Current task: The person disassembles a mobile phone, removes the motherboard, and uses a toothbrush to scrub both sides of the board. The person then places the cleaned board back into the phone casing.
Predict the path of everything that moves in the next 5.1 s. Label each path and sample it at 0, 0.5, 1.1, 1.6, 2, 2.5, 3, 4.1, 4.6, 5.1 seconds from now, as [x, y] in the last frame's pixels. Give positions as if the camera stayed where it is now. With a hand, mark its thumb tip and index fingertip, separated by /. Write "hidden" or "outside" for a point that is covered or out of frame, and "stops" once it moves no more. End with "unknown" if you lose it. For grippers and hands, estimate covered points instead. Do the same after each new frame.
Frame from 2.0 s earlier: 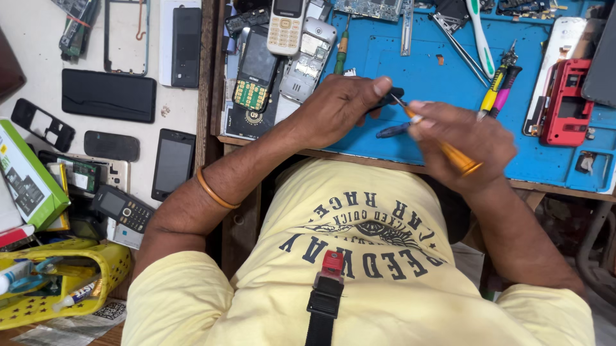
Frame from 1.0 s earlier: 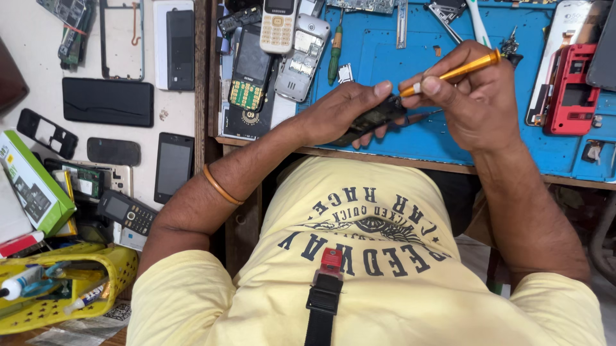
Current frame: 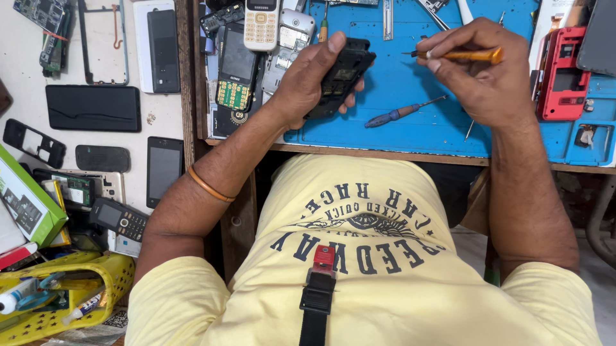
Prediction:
orange screwdriver: [460, 56] [465, 54] [472, 55] [506, 51] stops
black phone front casing with screen and keypad: [339, 75] [343, 63] [353, 96] [324, 53] [315, 53] [332, 25] [339, 26] [357, 63] [342, 57] [324, 53]
green phone motherboard: hidden hidden [375, 106] [370, 87] [386, 53] [426, 11] hidden [403, 60] [404, 40] [344, 58]
black phone back frame: [343, 81] [360, 83] hidden hidden hidden hidden [386, 36] [411, 52] [441, 38] [395, 80]
left hand: [332, 43]/[361, 68] [353, 79]/[363, 64] [376, 140]/[365, 71] [349, 55]/[334, 26] [290, 31]/[304, 53] [330, 40]/outside [345, 60]/outside [355, 87]/[347, 64] [351, 67]/[349, 33] [356, 70]/[338, 10]
right hand: [431, 57]/[438, 47] [443, 55]/[444, 41] [478, 74]/[471, 23] [397, 100]/[390, 72] [420, 69]/[418, 44] [455, 41]/[465, 5] [405, 89]/[398, 74] [409, 102]/[423, 31] [433, 67]/[423, 12] [396, 84]/[388, 58]

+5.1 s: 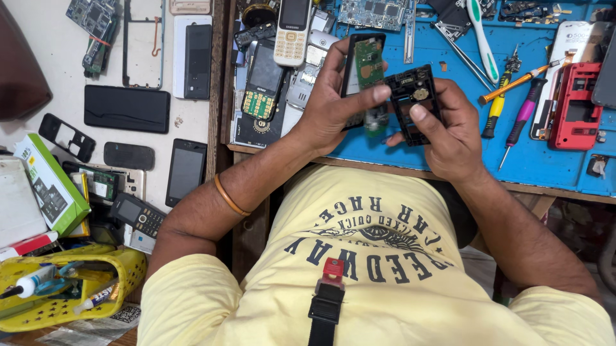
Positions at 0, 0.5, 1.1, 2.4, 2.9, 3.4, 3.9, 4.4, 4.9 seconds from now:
black phone front casing with screen and keypad: [352, 77] [358, 72] [356, 67] [401, 69] [536, 34] [486, 59] [437, 83] [428, 75] [444, 47]
green phone motherboard: [371, 82] [357, 80] [354, 76] [394, 77] [536, 35] [485, 62] [435, 88] [426, 79] [436, 57]
black phone back frame: [416, 104] [436, 70] [406, 87] [428, 74] stops
left hand: [382, 93]/[367, 41] [351, 52]/[367, 48] [329, 39]/[375, 49] [383, 91]/[391, 68] [380, 119]/[380, 90] [354, 102]/[370, 93] [407, 120]/[416, 82] [388, 106]/[401, 68] [397, 113]/[403, 60]
right hand: [417, 108]/[411, 84] [437, 85]/[445, 53] [400, 114]/[412, 91] [421, 105]/[431, 74] [579, 44]/[563, 39] [579, 65]/[555, 81] [463, 82]/[453, 78] [438, 101]/[437, 72] [443, 95]/[438, 62]

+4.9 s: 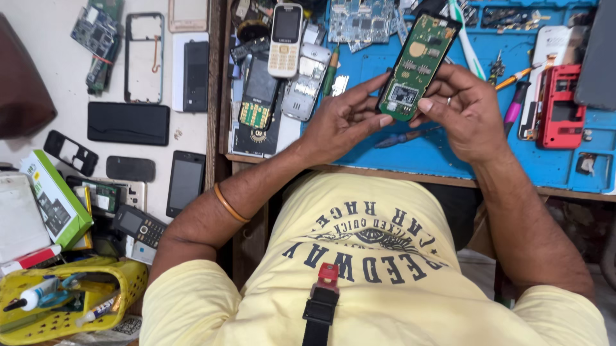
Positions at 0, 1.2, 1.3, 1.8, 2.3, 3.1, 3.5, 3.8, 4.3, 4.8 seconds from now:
black phone front casing with screen and keypad: [424, 58] [416, 67] [415, 70] [403, 74] [408, 75] [434, 77] [448, 81] [446, 74] [418, 57] [385, 62]
green phone motherboard: [417, 67] [416, 74] [416, 77] [404, 82] [408, 82] [437, 80] [431, 74] [427, 70] [419, 63] [387, 69]
left hand: [383, 120]/[386, 70] [318, 144]/outside [247, 166]/outside outside outside [439, 65]/outside [446, 97]/[438, 17] [430, 69]/[429, 17] [425, 60]/[433, 32] [354, 9]/[408, 0]
right hand: [425, 102]/[419, 72] [438, 78]/[420, 68] [438, 78]/[417, 66] [431, 84]/[413, 64] [432, 88]/[421, 57] [453, 79]/[431, 54] [495, 58]/[419, 59] [488, 60]/[425, 50] [414, 109]/[439, 43] [396, 121]/[408, 72]

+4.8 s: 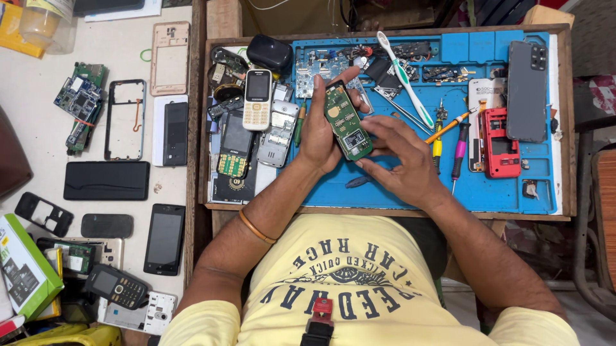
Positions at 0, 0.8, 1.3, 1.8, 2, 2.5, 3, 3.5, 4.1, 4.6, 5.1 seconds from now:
black phone front casing with screen and keypad: [345, 115] [352, 130] [352, 128] [348, 130] [349, 131] [350, 131] [353, 132] [348, 135] [344, 139] [356, 150] [368, 143]
green phone motherboard: [346, 121] [395, 117] [400, 106] [392, 118] [389, 123] [390, 126] [395, 121] [364, 135] [359, 145] [374, 151] [382, 157]
left hand: [314, 77]/[358, 68] [330, 82]/[371, 78] [330, 84]/[370, 74] [324, 85]/[377, 79] [323, 85]/[379, 83] [328, 86]/[380, 86] [335, 90]/[375, 85] [333, 90]/[373, 84] [334, 96]/[379, 96] [365, 116]/[392, 111] [384, 137]/[397, 116]
right hand: [360, 163]/[363, 123] [407, 130]/[410, 119] [427, 125]/[441, 105] [403, 136]/[416, 111] [388, 142]/[400, 108] [390, 137]/[403, 101] [407, 122]/[394, 100] [354, 170]/[363, 136] [340, 195]/[352, 154] [393, 133]/[396, 124] [392, 134]/[396, 130]

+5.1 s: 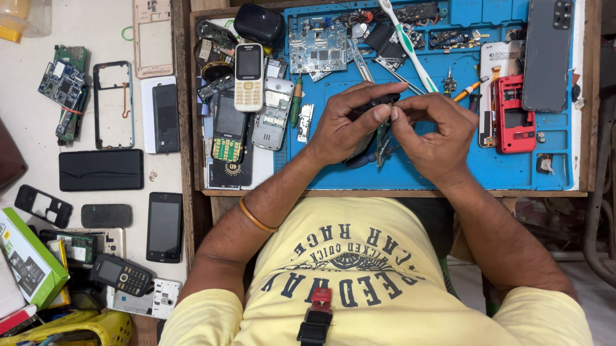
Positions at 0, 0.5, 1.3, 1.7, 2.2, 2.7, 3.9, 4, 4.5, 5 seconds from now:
black phone front casing with screen and keypad: [368, 120] [362, 130] [345, 99] [344, 100] [346, 124] stops
green phone motherboard: [384, 135] [373, 133] [374, 128] [421, 80] [385, 114] [369, 106] [366, 100] [366, 98] [352, 88] [328, 76]
left hand: [386, 113]/[401, 87] [374, 97]/[396, 81] [323, 59]/[352, 43] [323, 53]/[352, 42] [366, 85]/[370, 59] [349, 71]/[352, 48] [343, 68]/[357, 70] [342, 67]/[356, 70] [323, 57]/[339, 59] [295, 49]/[310, 50]
right hand: [396, 109]/[400, 104] [394, 105]/[400, 100] [374, 128]/[393, 74] [438, 90]/[428, 54] [395, 111]/[416, 63] [392, 112]/[390, 87] [387, 116]/[379, 103] [387, 116]/[379, 103] [399, 106]/[394, 91] [371, 146]/[359, 132]

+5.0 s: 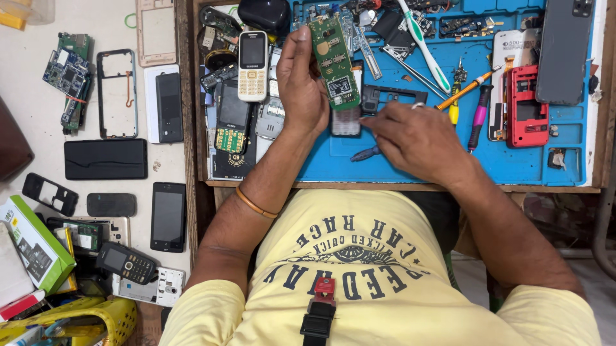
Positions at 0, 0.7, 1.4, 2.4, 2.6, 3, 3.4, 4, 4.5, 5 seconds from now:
green phone motherboard: [334, 63] [336, 63] [350, 114] [355, 112] [356, 108] [357, 113] [366, 130] [365, 108] [351, 97] [351, 99]
blue screwdriver: [368, 154] [381, 146] [379, 85] [396, 81] [399, 79] [403, 82] [424, 97] [531, 110] hidden hidden
left hand: [301, 34]/[316, 36] [304, 40]/[321, 38] [372, 73]/[388, 72] [375, 69]/[388, 72] [374, 69]/[388, 71] [378, 72]/[391, 73] [397, 99]/[413, 86] [381, 70]/[395, 66] [356, 52]/[377, 57] [357, 52]/[377, 59]
right hand: [378, 136]/[366, 122] [384, 155]/[384, 137] [407, 106]/[394, 92] [431, 141]/[425, 132] [434, 151]/[434, 138] [424, 150]/[416, 132] [435, 138]/[433, 128] [550, 83]/[551, 93] [444, 80]/[465, 51] [433, 77]/[443, 62]

